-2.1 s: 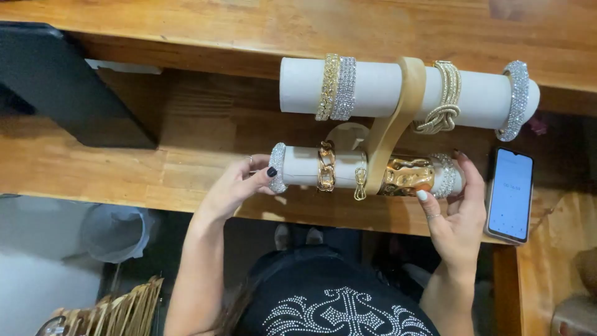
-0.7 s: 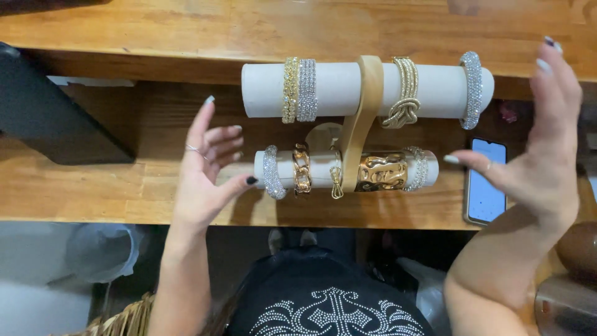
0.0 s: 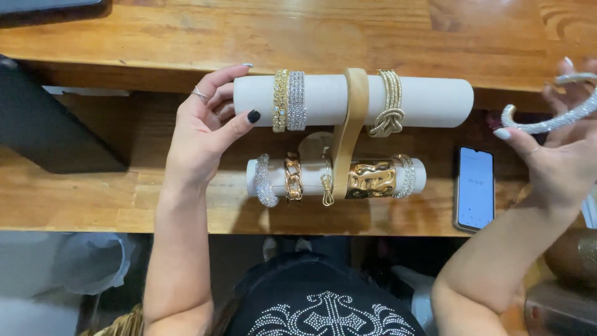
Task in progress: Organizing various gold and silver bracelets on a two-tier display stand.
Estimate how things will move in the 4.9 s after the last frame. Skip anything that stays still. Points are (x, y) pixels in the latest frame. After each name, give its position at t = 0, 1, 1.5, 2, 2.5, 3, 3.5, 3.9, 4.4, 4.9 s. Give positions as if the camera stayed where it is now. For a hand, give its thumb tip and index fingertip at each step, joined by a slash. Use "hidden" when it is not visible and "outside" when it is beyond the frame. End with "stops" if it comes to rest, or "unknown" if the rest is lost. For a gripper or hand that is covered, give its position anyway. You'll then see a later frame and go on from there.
gold rhinestone bangle: (280, 100) (284, 109) (223, 103) (224, 149) (226, 156) stops
silver crystal bracelet: (405, 175) (405, 175) (405, 175) (405, 175) (402, 181) (428, 177) (394, 191) (388, 194) stops
silver pavé open cuff: (264, 181) (264, 181) (264, 181) (264, 181) (264, 181) (272, 193) (263, 189) (259, 187) (203, 196) (205, 189)
left hand: (255, 116)/(244, 70) (284, 134)/(290, 73) (242, 129)/(218, 76) (229, 166)/(211, 136) (238, 198)/(193, 146) (282, 195)/(274, 163) (275, 206)/(272, 160) (273, 204)/(263, 158) (236, 215)/(206, 169) (249, 215)/(207, 160)
right hand: (505, 126)/(582, 71) (415, 158)/(450, 114) (341, 129)/(345, 81) (369, 143)/(395, 70) (385, 212)/(400, 158) (406, 199)/(421, 158) (382, 199)/(403, 174) (368, 211)/(396, 163) (367, 199)/(378, 165) (364, 198)/(374, 164)

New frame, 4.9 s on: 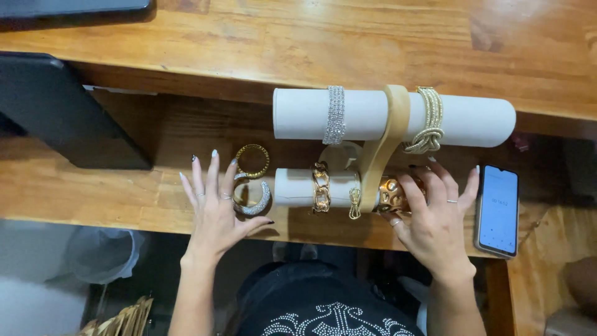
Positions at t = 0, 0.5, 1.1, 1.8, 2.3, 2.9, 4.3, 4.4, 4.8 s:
wide hammered gold cuff: (395, 195) (433, 189) (423, 229) hidden hidden (421, 221) stops
gold chain-link bracelet: (321, 187) (323, 184) (321, 187) (312, 189) (259, 182) (242, 172) stops
gold rope knot bracelet: (428, 122) (428, 122) (428, 122) (428, 122) (428, 122) (428, 122) (437, 169) (430, 171) (430, 171)
left hand: (271, 219)/(234, 162) (327, 201)/(328, 177) (326, 204)/(326, 178) (315, 205)/(321, 175) (267, 199)/(259, 165) (255, 200)/(192, 136) (335, 148)/(347, 91) (338, 149)/(350, 91) (327, 128)/(347, 87)
right hand: (388, 210)/(403, 177) (426, 201)/(442, 174) (409, 239)/(443, 226) (396, 204)/(401, 181) (401, 206)/(401, 184) (426, 208)/(458, 187) (442, 180)/(456, 177) (438, 192)/(449, 160) (382, 164)/(397, 108)

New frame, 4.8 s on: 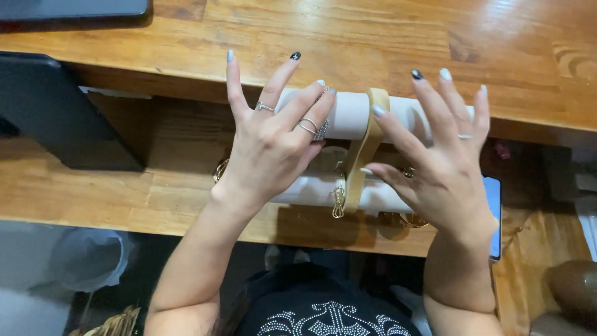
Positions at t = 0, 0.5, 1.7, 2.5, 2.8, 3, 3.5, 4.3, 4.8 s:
wide hammered gold cuff: (405, 223) (405, 223) hidden hidden hidden hidden (537, 151) (448, 127) (421, 126)
silver multi-row rhinestone bracelet: (322, 117) (233, 125) (248, 163) stops
thin gold bow bangle: (338, 200) (338, 200) (291, 203) (237, 181) (236, 182) (235, 191) stops
left hand: (313, 133)/(331, 93) (251, 143)/(215, 107) (299, 190)/(296, 178) (250, 177)/(236, 159) (253, 183)/(234, 164) (252, 183)/(223, 157) (259, 161)/(233, 113) (286, 125)/(275, 92) (243, 145)/(227, 113)
right hand: (364, 166)/(377, 114) (369, 152)/(383, 108) (382, 212)/(381, 183) (417, 218)/(439, 199) (415, 225)/(428, 214) (407, 235)/(410, 224) (565, 164)/(556, 165) (426, 152)/(465, 107) (429, 167)/(476, 127)

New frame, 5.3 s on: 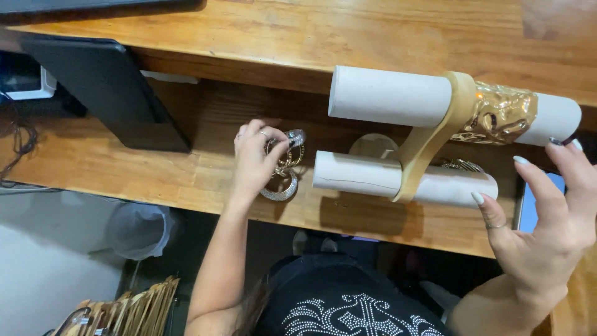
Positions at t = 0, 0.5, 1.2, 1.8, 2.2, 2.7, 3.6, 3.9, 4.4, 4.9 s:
silver multi-row rhinestone bracelet: (291, 141) (297, 113) (358, 92) (416, 102) stops
thin gold bow bangle: (277, 177) (277, 177) (277, 177) (277, 177) (277, 177) (277, 177) (270, 174) (304, 190) (346, 224) (356, 234)
left hand: (286, 142)/(286, 141) (273, 118)/(267, 120) (360, 120)/(348, 70) (384, 132)/(375, 76) (279, 160)/(271, 138) (262, 169)/(254, 152) (245, 158)/(248, 155) (282, 175)/(279, 171) (324, 200)/(333, 195) (348, 247)/(334, 198)
right hand: (486, 192)/(523, 163) (485, 166)/(573, 114) (449, 142)/(473, 103) (448, 145)/(473, 103) (490, 172)/(557, 129) (437, 219)/(467, 190) (442, 217)/(485, 193) (435, 243)/(471, 221) (368, 220)/(361, 230) (363, 243)/(359, 243)

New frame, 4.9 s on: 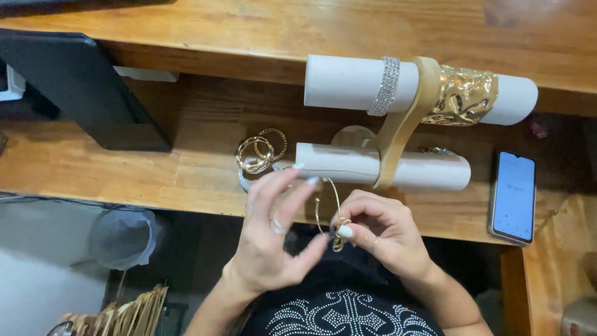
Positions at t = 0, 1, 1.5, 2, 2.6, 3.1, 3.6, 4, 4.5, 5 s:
silver crystal bracelet: hidden hidden hidden hidden hidden hidden hidden hidden (445, 161) (460, 181)
gold rope knot bracelet: (438, 151) (438, 151) (438, 151) (438, 151) (452, 175) (443, 174) (395, 170) (397, 175) stops
thin gold bow bangle: (334, 218) (288, 172) (343, 174) stops
left hand: (327, 232)/(310, 183) (294, 186)/(290, 154) (336, 182)/(338, 158) (329, 190)/(337, 152) (327, 181)/(334, 157) (320, 177)/(331, 153) (321, 175)/(332, 153) (309, 192)/(299, 146) (297, 186)/(292, 149) (300, 193)/(280, 143)
right hand: (342, 226)/(338, 228) (443, 178)/(463, 158) (465, 181)/(483, 156) (440, 191)/(446, 177) (451, 175)/(463, 161) (430, 198)/(440, 157) (385, 198)/(388, 135) (495, 175)/(491, 166) (467, 179)/(463, 178) (459, 196)/(469, 165)

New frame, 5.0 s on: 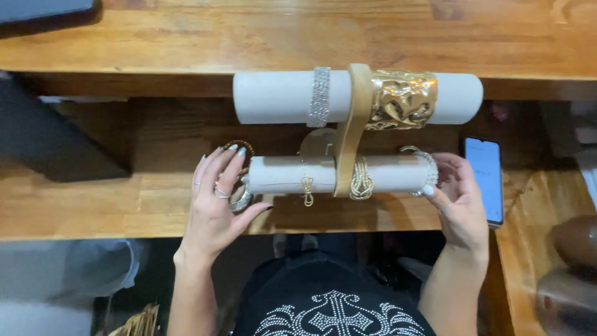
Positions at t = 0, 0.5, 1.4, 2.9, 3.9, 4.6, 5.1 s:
silver crystal bracelet: (428, 174) (416, 170) (404, 177) stops
gold chain-link bracelet: (222, 168) (221, 170) (200, 185) (300, 128) (285, 115) (280, 94) (280, 94)
left hand: (270, 203)/(241, 155) (238, 190)/(223, 165) (188, 196)/(184, 151) (291, 139)/(278, 142) (271, 131)/(285, 109) (265, 126)/(241, 73) (246, 125)/(180, 58)
right hand: (429, 189)/(437, 156) (421, 191)/(417, 137) (459, 189)/(444, 162) (297, 67)/(325, 48) (275, 52)/(295, 70) (353, 130)/(359, 70) (399, 135)/(444, 42)

